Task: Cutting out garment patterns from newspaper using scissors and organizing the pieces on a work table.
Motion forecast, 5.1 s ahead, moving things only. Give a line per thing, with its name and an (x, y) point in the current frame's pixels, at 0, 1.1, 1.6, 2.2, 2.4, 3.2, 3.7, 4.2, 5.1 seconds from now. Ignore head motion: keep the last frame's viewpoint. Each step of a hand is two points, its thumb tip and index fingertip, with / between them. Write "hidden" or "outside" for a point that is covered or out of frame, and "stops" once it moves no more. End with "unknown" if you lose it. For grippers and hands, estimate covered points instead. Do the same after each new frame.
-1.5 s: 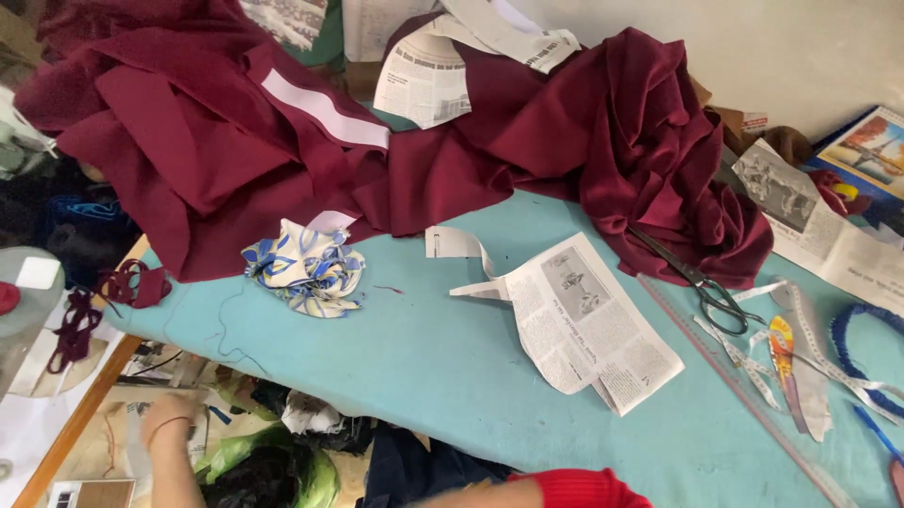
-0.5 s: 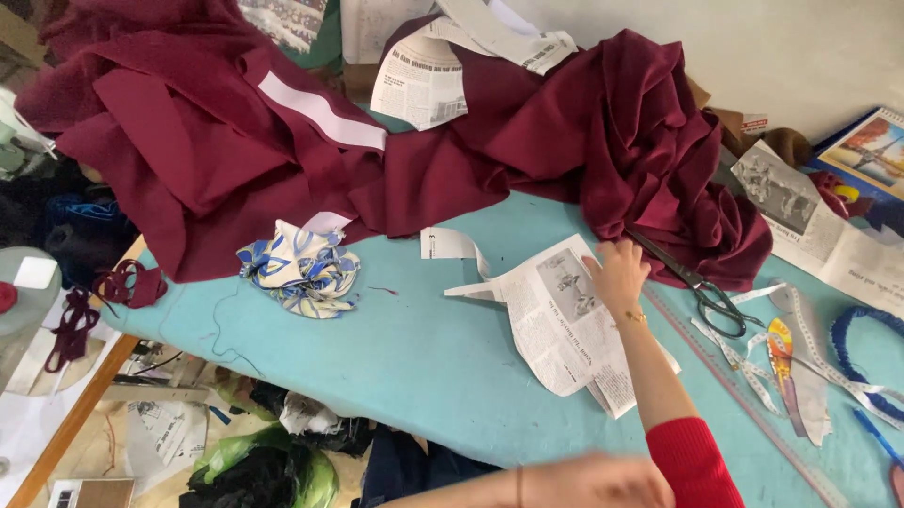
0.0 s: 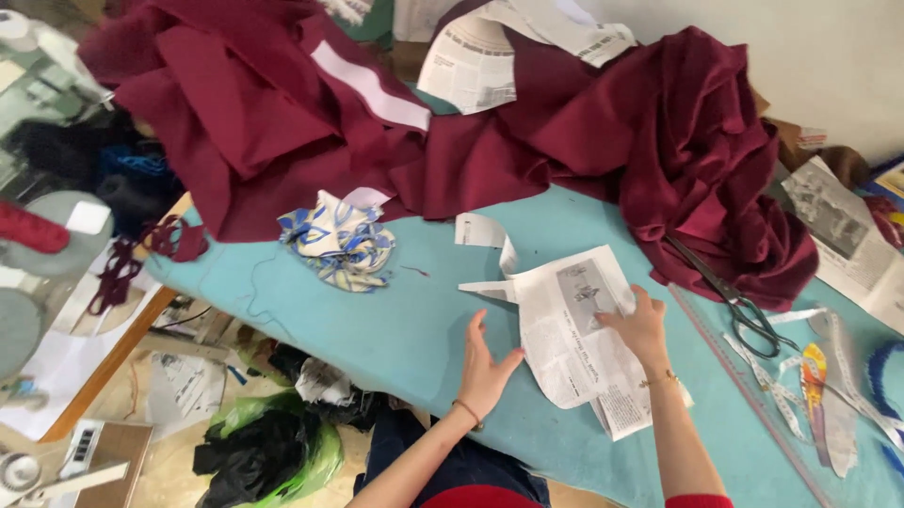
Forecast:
cut newspaper sheet: (582, 336) (583, 413) (539, 347) (542, 361) (531, 367) (525, 338) (524, 341) (522, 340) (511, 318)
left hand: (525, 354)/(485, 312) (550, 363)/(598, 367) (432, 300)/(427, 275) (580, 346)/(561, 321) (569, 358)/(565, 343) (450, 353)/(465, 355) (537, 340)/(548, 310) (481, 312)/(483, 280) (457, 336)/(424, 303)
right hand: (595, 320)/(632, 290) (622, 367)/(622, 360) (558, 295)/(557, 281) (547, 271)/(550, 276) (547, 294)/(550, 287) (526, 397)/(525, 375) (541, 360)/(538, 355) (552, 331)/(578, 305) (547, 309)/(542, 303)

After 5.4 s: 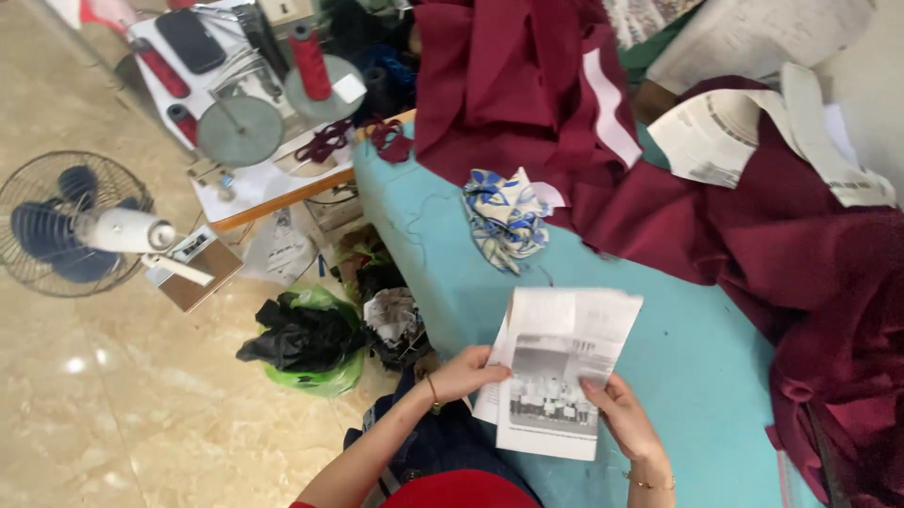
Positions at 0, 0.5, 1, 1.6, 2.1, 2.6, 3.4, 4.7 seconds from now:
cut newspaper sheet: (558, 370) (472, 408) (469, 417) (470, 398) (433, 347) (378, 314) hidden hidden
left hand: (508, 371)/(518, 369) (433, 339)/(448, 320) (473, 374)/(456, 381) (448, 372)/(441, 364) (368, 347)/(377, 349) (360, 328)/(357, 343) (494, 338)/(490, 302) (611, 391)/(623, 358)
right hand: (587, 384)/(578, 366) (525, 391)/(516, 402) (484, 372)/(478, 376) (497, 362)/(487, 363) (548, 343)/(538, 332) (555, 403)/(559, 383) outside outside

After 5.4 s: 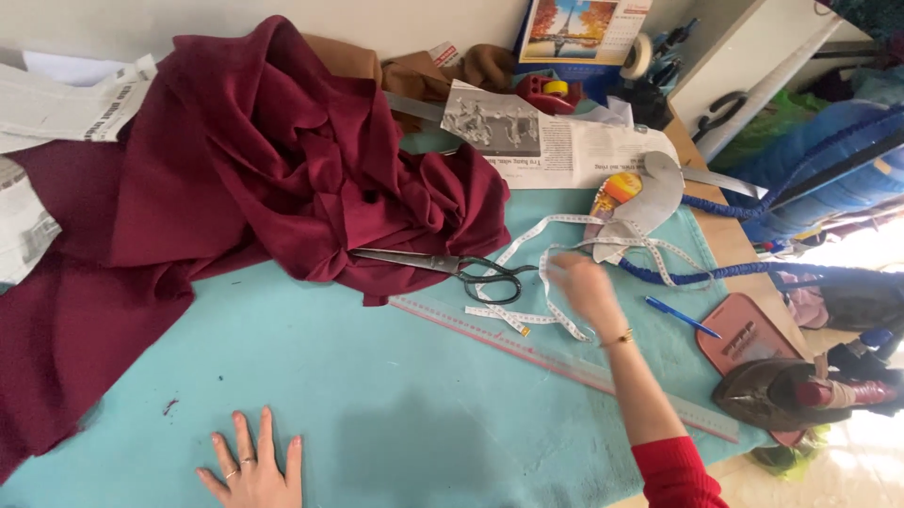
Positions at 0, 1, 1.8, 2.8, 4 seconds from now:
black tailor scissors: (455, 267) (602, 275) (601, 256) stops
white measuring tape: (551, 275) (634, 293) (634, 293) hidden hidden
long clear ruler: (561, 365) (561, 365) (553, 312) (539, 275) (539, 275)
left hand: (297, 440)/(262, 411) (294, 442)/(262, 412) (301, 434)/(270, 408) (252, 486)/(235, 465) outside
right hand: (547, 273)/(554, 266) (633, 307)/(652, 309) (577, 344)/(586, 327) (413, 375)/(424, 339) (272, 506)/(265, 471)

